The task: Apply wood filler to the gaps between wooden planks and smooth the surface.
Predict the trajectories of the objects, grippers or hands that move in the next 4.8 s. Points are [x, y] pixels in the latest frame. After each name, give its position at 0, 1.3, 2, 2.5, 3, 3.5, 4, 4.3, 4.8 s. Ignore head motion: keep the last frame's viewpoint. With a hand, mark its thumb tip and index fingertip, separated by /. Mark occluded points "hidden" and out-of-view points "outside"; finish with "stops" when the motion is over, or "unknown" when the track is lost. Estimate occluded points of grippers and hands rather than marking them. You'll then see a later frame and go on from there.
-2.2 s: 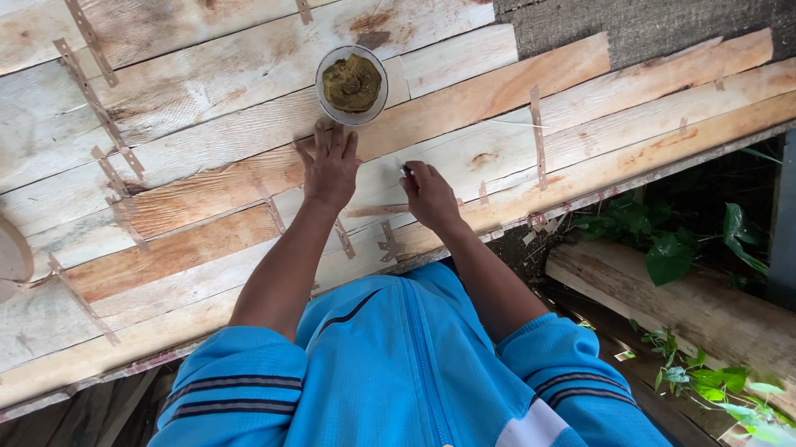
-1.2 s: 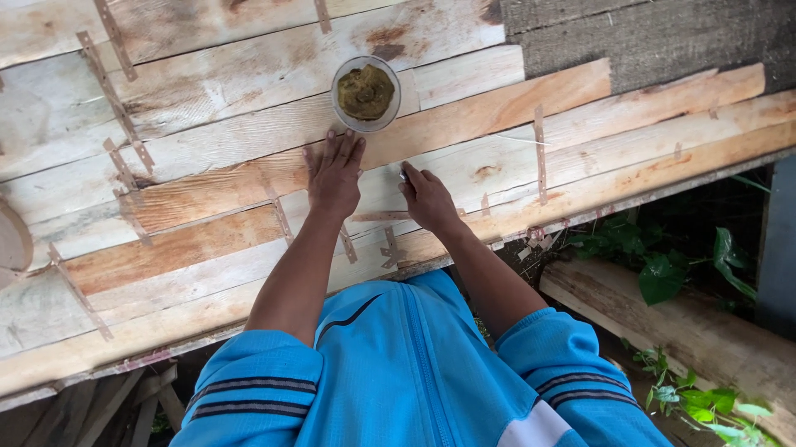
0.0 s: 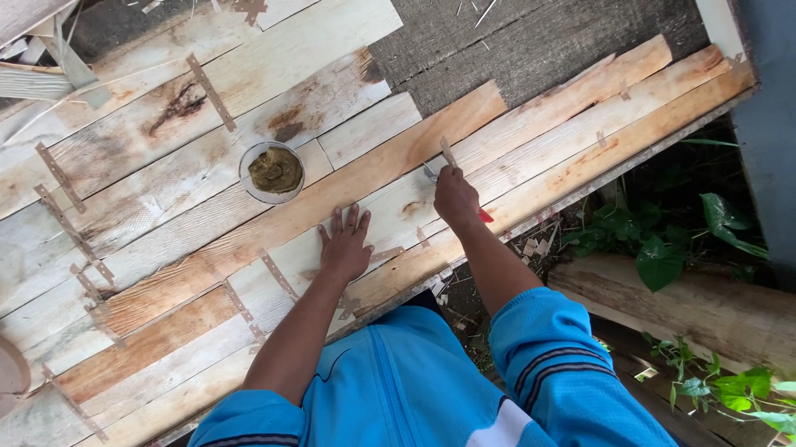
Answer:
red utility knife: [458, 194] [346, 224] [347, 223] [346, 222] [343, 224] [344, 226] [345, 227] [358, 224] [388, 259]
long perforated brown tape strip: [386, 255] [386, 255] [386, 255] [386, 255] [386, 255] [386, 255] [386, 255] [386, 255] [357, 264]
left hand: [371, 248]/[367, 214] [332, 262]/[306, 232] [321, 271]/[286, 232] [261, 271]/[217, 259] [253, 274]/[208, 263] [257, 266]/[203, 247] [258, 264]/[204, 245] [263, 263]/[218, 243] [305, 281]/[301, 266]
right hand: [439, 187]/[446, 180] [346, 230]/[339, 201] [350, 228]/[341, 198] [348, 228]/[342, 199] [345, 232]/[339, 200] [347, 233]/[340, 200] [350, 233]/[341, 200] [355, 228]/[346, 200] [355, 276]/[354, 263]

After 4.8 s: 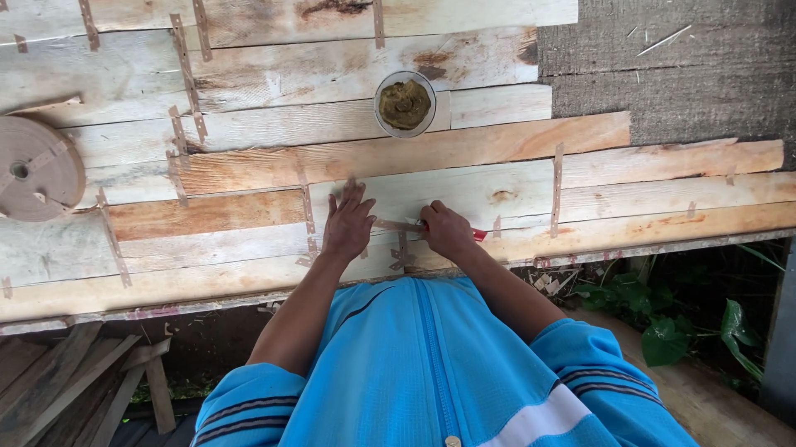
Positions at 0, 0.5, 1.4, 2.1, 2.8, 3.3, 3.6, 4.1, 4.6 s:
red utility knife: [458, 231] [430, 223] [443, 158] [453, 170] [479, 205] [449, 139] [442, 103] [490, 170] [477, 159]
small clear bowl with brown wad: [405, 104] [405, 104] [405, 104] [405, 104] [405, 104] [405, 104] [405, 104] [404, 107] [359, 107]
long perforated brown tape strip: [398, 226] [405, 224] [422, 141] [430, 165] [455, 172] [420, 119] [422, 121] [453, 164] [456, 139]
left hand: [373, 217]/[373, 202] [390, 232]/[382, 219] [424, 168]/[426, 113] [416, 164]/[424, 115] [415, 156]/[413, 104] [411, 160]/[421, 101] [413, 155]/[422, 107] [412, 142]/[422, 101] [364, 140]/[377, 109]
right hand: [419, 233]/[423, 220] [422, 230]/[423, 224] [421, 134]/[437, 137] [430, 152]/[441, 147] [463, 179]/[464, 178] [422, 117]/[444, 114] [422, 115]/[442, 105] [462, 162]/[462, 155] [461, 132]/[462, 134]

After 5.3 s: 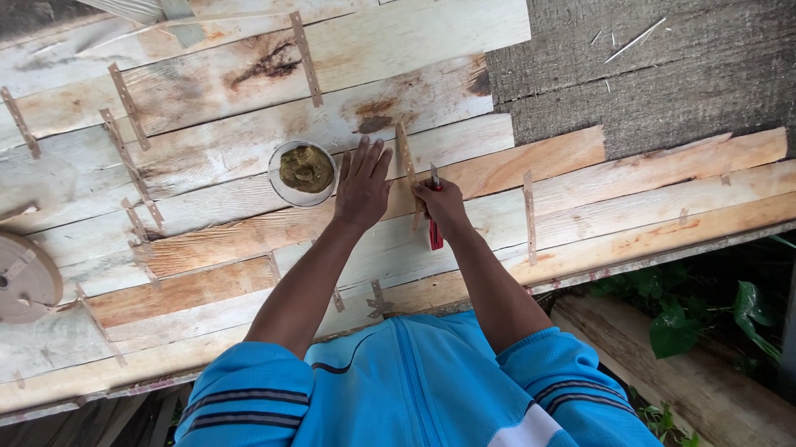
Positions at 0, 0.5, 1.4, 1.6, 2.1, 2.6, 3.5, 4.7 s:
red utility knife: [435, 209] [433, 210] [432, 196] [431, 196] [430, 195] [430, 193] [433, 199] [445, 197]
long perforated brown tape strip: [409, 171] [410, 183] [414, 192] [413, 192] [413, 191] [413, 190] [414, 193] [405, 157]
left hand: [391, 180]/[390, 149] [403, 176]/[407, 144] [413, 176]/[404, 143] [413, 177]/[404, 138] [411, 176]/[403, 138] [411, 177]/[409, 142] [415, 184]/[404, 136] [416, 195]/[406, 136]
right hand: [413, 184]/[416, 190] [414, 189]/[416, 196] [417, 193]/[419, 203] [417, 194]/[421, 208] [412, 194]/[418, 205] [410, 193]/[417, 204] [413, 198]/[416, 203] [441, 206]/[450, 202]

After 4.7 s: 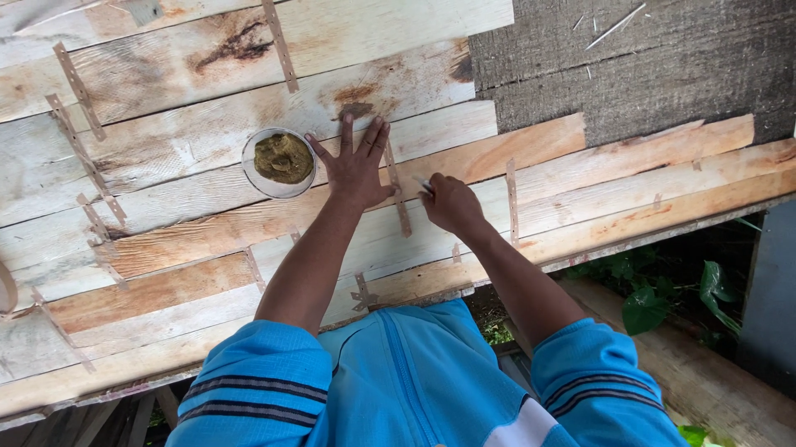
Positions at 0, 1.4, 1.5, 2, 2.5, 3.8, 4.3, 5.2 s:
red utility knife: [427, 189] [431, 159] [416, 147] [411, 130] [410, 120] [401, 161] [451, 190] [456, 200]
left hand: [397, 187]/[385, 126] [394, 180]/[384, 124] [392, 180]/[383, 125] [393, 179]/[373, 119] [391, 181]/[369, 118] [391, 187]/[370, 121] [379, 231]/[371, 193] [368, 263]/[360, 231]
right hand: [424, 198]/[432, 194] [400, 172]/[428, 162] [385, 163]/[417, 152] [379, 145]/[415, 137] [376, 126]/[411, 133] [392, 179]/[407, 162] [428, 181]/[456, 178] [444, 192]/[453, 189]

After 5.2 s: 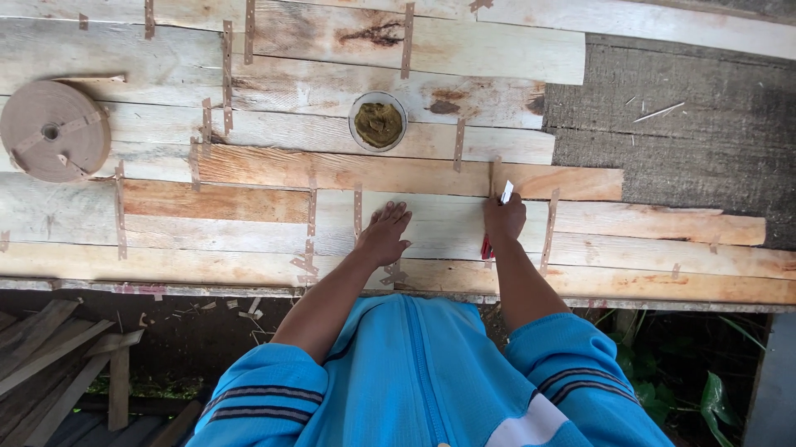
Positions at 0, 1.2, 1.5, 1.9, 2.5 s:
red utility knife: [500, 211] [493, 215] [453, 215] [396, 199] [392, 188]
short perforated brown tape piece: [495, 178] [484, 190] [458, 173] [382, 150] [383, 148]
left hand: [408, 242]/[409, 214] [405, 249]/[405, 225] [399, 236]/[400, 221] [358, 185]/[344, 168] [385, 142]/[342, 103]
right hand: [492, 200]/[500, 202] [482, 205]/[488, 205] [443, 193]/[449, 191] [382, 172]/[383, 177] [383, 160]/[382, 169]

